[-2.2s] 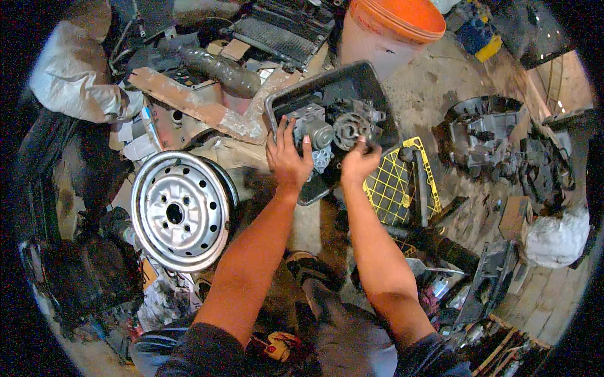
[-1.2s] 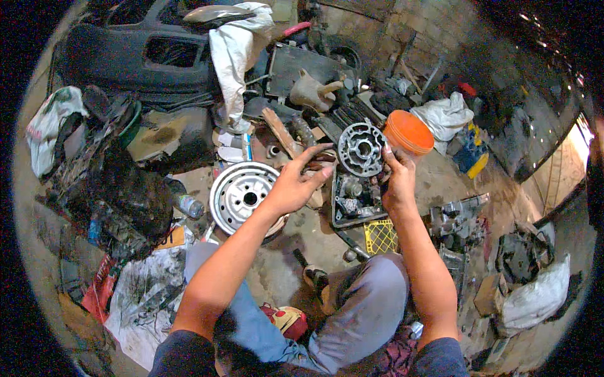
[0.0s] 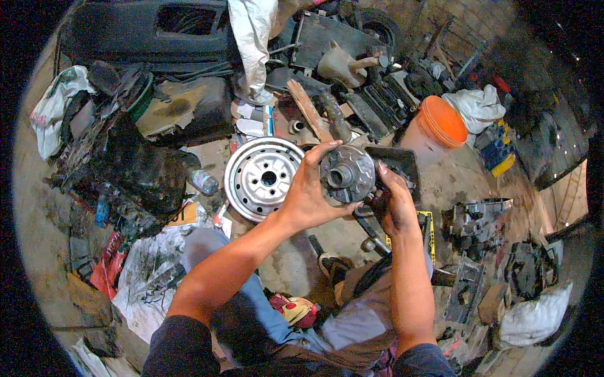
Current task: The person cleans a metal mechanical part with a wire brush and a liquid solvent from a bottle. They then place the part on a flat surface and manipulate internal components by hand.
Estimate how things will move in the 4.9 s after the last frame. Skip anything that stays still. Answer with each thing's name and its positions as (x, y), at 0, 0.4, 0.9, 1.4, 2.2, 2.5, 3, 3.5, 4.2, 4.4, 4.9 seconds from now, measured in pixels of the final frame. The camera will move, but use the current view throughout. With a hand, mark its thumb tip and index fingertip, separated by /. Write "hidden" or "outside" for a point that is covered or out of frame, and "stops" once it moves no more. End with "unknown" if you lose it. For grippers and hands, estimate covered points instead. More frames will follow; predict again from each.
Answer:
round metal housing with central tube: (346, 174) (351, 176) (353, 183) (351, 184) (351, 181) (334, 174) (332, 173) (338, 174) (369, 148) (397, 162) (471, 201)
left hand: (355, 202)/(332, 143) (358, 205)/(340, 152) (355, 209)/(349, 162) (355, 212)/(348, 159) (354, 183)/(335, 153) (314, 142)/(342, 161) (310, 142)/(344, 161) (319, 143)/(355, 162) (360, 132)/(367, 130) (400, 155)/(397, 134) (479, 209)/(476, 177)
right hand: (382, 163)/(367, 166) (383, 170)/(370, 166) (379, 168)/(367, 173) (380, 167)/(363, 174) (379, 167)/(365, 178) (373, 170)/(367, 174) (366, 171)/(363, 174) (371, 173)/(369, 173) (477, 218)/(460, 210) (484, 215)/(469, 207) (479, 220)/(469, 212)

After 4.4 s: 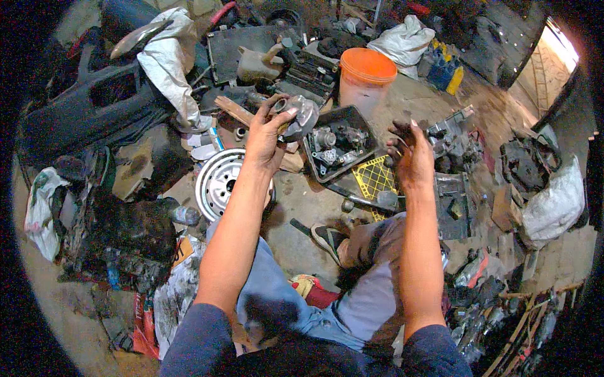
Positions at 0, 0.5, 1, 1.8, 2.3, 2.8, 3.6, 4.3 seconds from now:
round metal housing with central tube: (296, 117) (370, 112) (438, 128) (473, 165) (486, 200) (487, 197) (479, 223) (477, 185)
left hand: (293, 110)/(287, 95) (381, 114)/(363, 90) (447, 139)/(440, 120) (482, 169)/(474, 149) (491, 203)/(494, 181) (494, 205)/(494, 182) (477, 231)/(489, 211) (478, 191)/(478, 175)
right hand: (413, 121)/(396, 122) (417, 130)/(402, 127) (456, 145)/(444, 137) (492, 185)/(482, 179) (496, 228)/(485, 229) (493, 220)/(485, 222) (471, 247)/(467, 244) (417, 274)/(436, 258)

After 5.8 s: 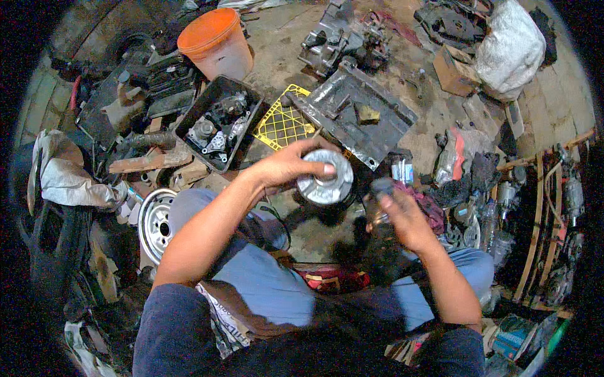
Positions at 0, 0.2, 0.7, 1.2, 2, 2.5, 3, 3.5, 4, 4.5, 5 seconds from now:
round metal housing with central tube: (325, 177) (329, 197) (332, 184) (332, 186) (330, 184) (332, 182) (332, 188) (331, 188) (328, 181) stops
dark plastic solvent bottle: (382, 231) (375, 252) (378, 259) (381, 261) (391, 264) (390, 262) (390, 261) (390, 263) (386, 262) (374, 267) (371, 266)
left hand: (332, 171)/(337, 154) (336, 194)/(334, 173) (337, 186)/(332, 166) (338, 196)/(334, 170) (337, 201)/(334, 172) (338, 198)/(334, 168) (337, 206)/(338, 178) (338, 204)/(338, 178) (335, 177)/(332, 169) (334, 177)/(329, 174) (327, 170)/(326, 179)
right hand: (382, 194)/(373, 193) (363, 208)/(358, 212) (358, 202)/(344, 221) (359, 202)/(345, 217) (358, 207)/(347, 220) (362, 202)/(351, 217) (360, 204)/(351, 218) (358, 206)/(349, 220) (358, 207)/(351, 220) (348, 213)/(348, 224) (340, 229)/(341, 226)

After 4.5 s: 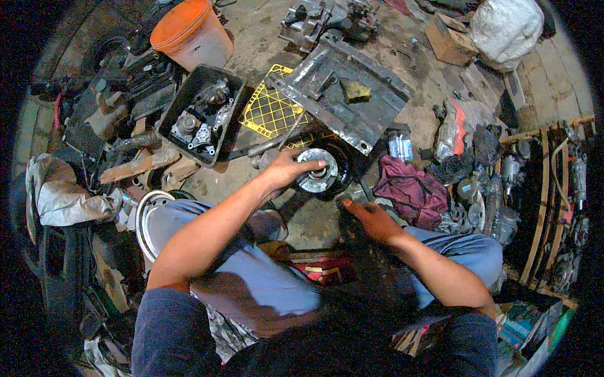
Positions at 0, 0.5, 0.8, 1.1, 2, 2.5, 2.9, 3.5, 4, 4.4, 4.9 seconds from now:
dark plastic solvent bottle: (376, 254) (373, 255) (375, 256) (376, 257) (381, 251) (378, 223) (362, 224) (357, 217) stops
wire brush with dark handle: (365, 190) (365, 190) (365, 190) (365, 190) (365, 190) (365, 190) (365, 190) (365, 190) (380, 183) (371, 181) (390, 199)
left hand: (325, 162)/(321, 158) (319, 155)/(318, 163) (319, 154)/(324, 160) (320, 154)/(325, 159) (323, 155)/(324, 159) (323, 163)/(311, 153) (328, 167)/(308, 152) (333, 167)/(315, 154) (327, 164)/(308, 157) (330, 174)/(299, 144) (336, 186)/(301, 147)
right hand: (343, 202)/(346, 211) (336, 221)/(338, 215) (341, 218)/(340, 215) (342, 219)/(340, 215) (349, 210)/(343, 212) (358, 208)/(368, 185) (355, 224)/(357, 202) (344, 217)/(349, 199) (366, 191)/(367, 185) (361, 182)/(362, 180) (394, 173)/(385, 174)

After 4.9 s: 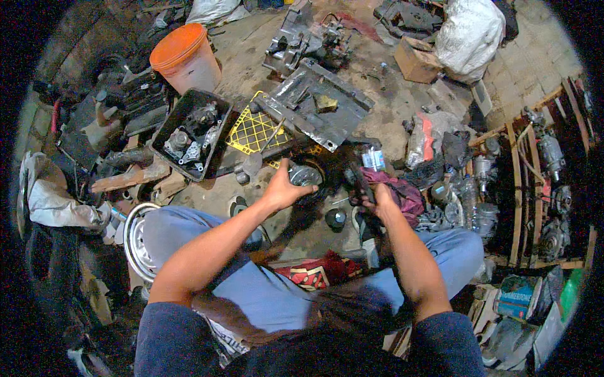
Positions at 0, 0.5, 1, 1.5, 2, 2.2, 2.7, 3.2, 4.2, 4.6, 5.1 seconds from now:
round metal housing with central tube: (305, 177) (299, 165) (305, 133) (307, 134) (298, 142) (302, 155) (297, 145) (302, 143) (311, 142) (289, 127) (299, 145)
wire brush with dark handle: (361, 184) (402, 186) (372, 126) (335, 121) (321, 111) (313, 109) (368, 101) (354, 119) (338, 114) (325, 127) (322, 110)
left hand: (316, 188)/(285, 158) (306, 156)/(283, 146) (277, 106)/(301, 107) (287, 110)/(313, 106) (274, 113)/(300, 114) (280, 122)/(300, 123) (279, 115)/(312, 117) (281, 112)/(314, 113) (283, 118)/(307, 114) (276, 107)/(302, 106) (279, 114)/(303, 116)
right hand: (370, 182)/(362, 184) (412, 181)/(396, 187) (367, 157)/(378, 138) (347, 160)/(349, 127) (333, 157)/(331, 118) (329, 153)/(327, 114) (368, 129)/(375, 101) (363, 153)/(370, 117) (345, 153)/(347, 120) (337, 154)/(340, 118) (334, 151)/(337, 113)

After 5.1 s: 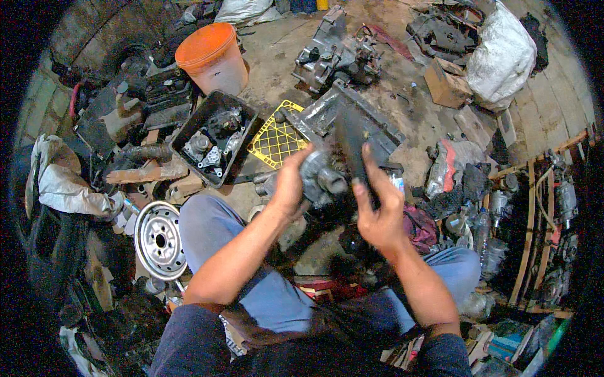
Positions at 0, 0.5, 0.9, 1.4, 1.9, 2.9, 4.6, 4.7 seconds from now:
round metal housing with central tube: (323, 175) (326, 179) (323, 173) (326, 183) (316, 170) (339, 175) (307, 164) (308, 165)
wire brush with dark handle: (354, 156) (356, 154) (351, 148) (352, 156) (396, 150) (375, 168) (403, 156) (394, 166)
left hand: (306, 142)/(330, 145) (306, 145)/(324, 147) (304, 140)/(325, 142) (305, 148)/(321, 151) (301, 140)/(336, 134) (323, 139)/(346, 148) (286, 128)/(328, 129) (291, 130)/(333, 130)
right hand: (359, 190)/(367, 153) (356, 184)/(363, 147) (352, 186)/(362, 149) (351, 183)/(359, 147) (394, 171)/(403, 154) (369, 185)/(379, 170) (390, 166)/(405, 151) (383, 177)/(400, 161)

